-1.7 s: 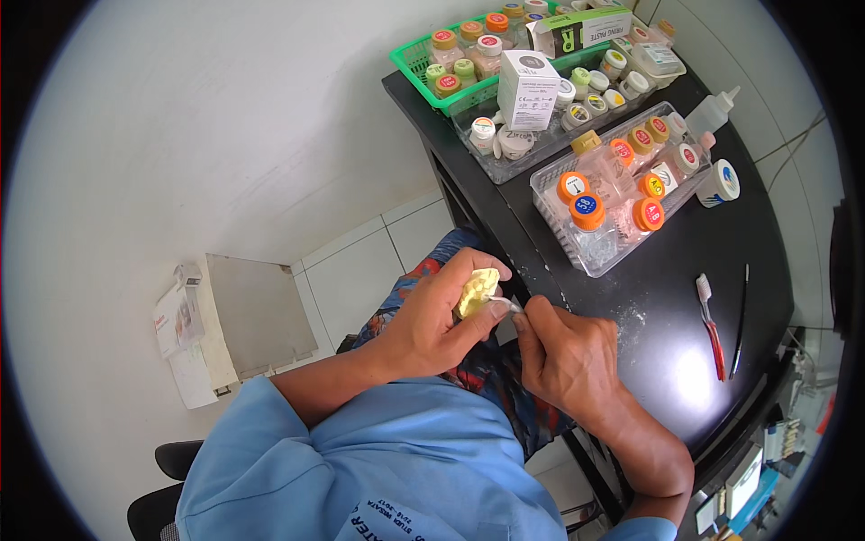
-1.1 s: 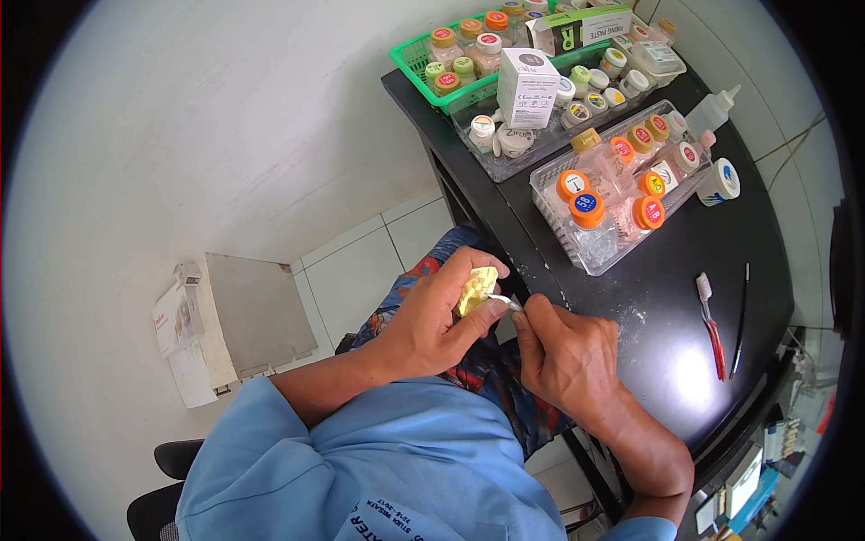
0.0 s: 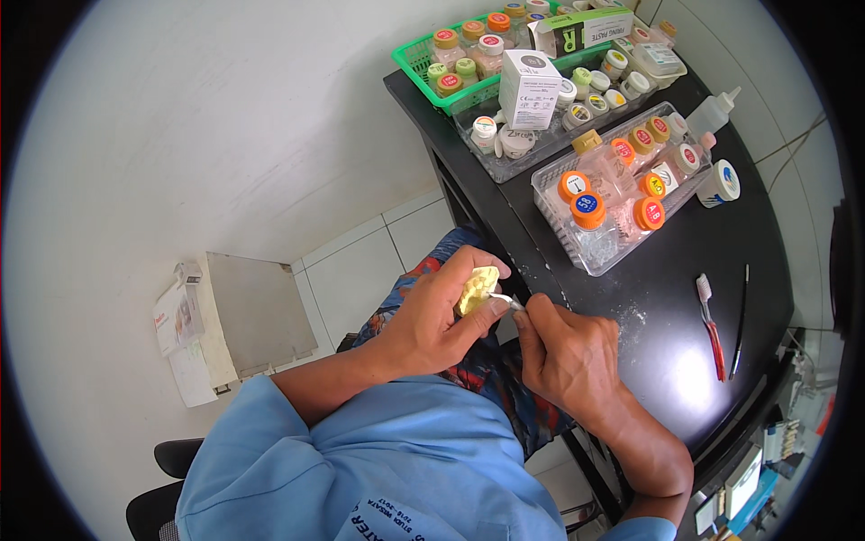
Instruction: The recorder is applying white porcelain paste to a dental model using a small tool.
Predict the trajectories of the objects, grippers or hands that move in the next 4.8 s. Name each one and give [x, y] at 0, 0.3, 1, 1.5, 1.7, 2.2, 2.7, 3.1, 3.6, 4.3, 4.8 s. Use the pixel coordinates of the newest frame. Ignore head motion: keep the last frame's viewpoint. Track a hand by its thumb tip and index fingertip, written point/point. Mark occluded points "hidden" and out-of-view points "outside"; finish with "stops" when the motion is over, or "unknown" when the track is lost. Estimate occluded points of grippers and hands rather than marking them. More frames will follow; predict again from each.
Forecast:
left hand: [501, 304]/[505, 274] [500, 301]/[504, 272] [503, 303]/[505, 278] [501, 303]/[503, 278] [502, 306]/[504, 281] [502, 309]/[506, 285] [502, 316]/[517, 264] [503, 314]/[517, 267] [503, 311]/[514, 277] [502, 325]/[517, 266] [501, 312]/[518, 258]

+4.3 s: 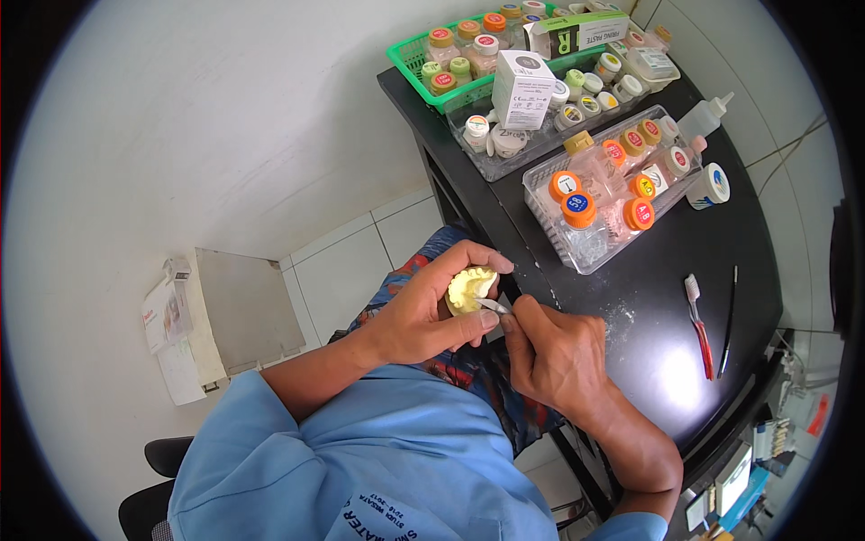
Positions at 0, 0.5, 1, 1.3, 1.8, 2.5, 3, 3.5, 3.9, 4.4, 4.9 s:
left hand: [492, 322]/[506, 264] [491, 310]/[508, 257] [492, 322]/[512, 265] [494, 320]/[516, 265] [490, 316]/[514, 267] [493, 310]/[512, 271] [494, 310]/[512, 272] [496, 307]/[511, 279] [491, 311]/[511, 271] [496, 302]/[509, 274] [495, 304]/[508, 271]

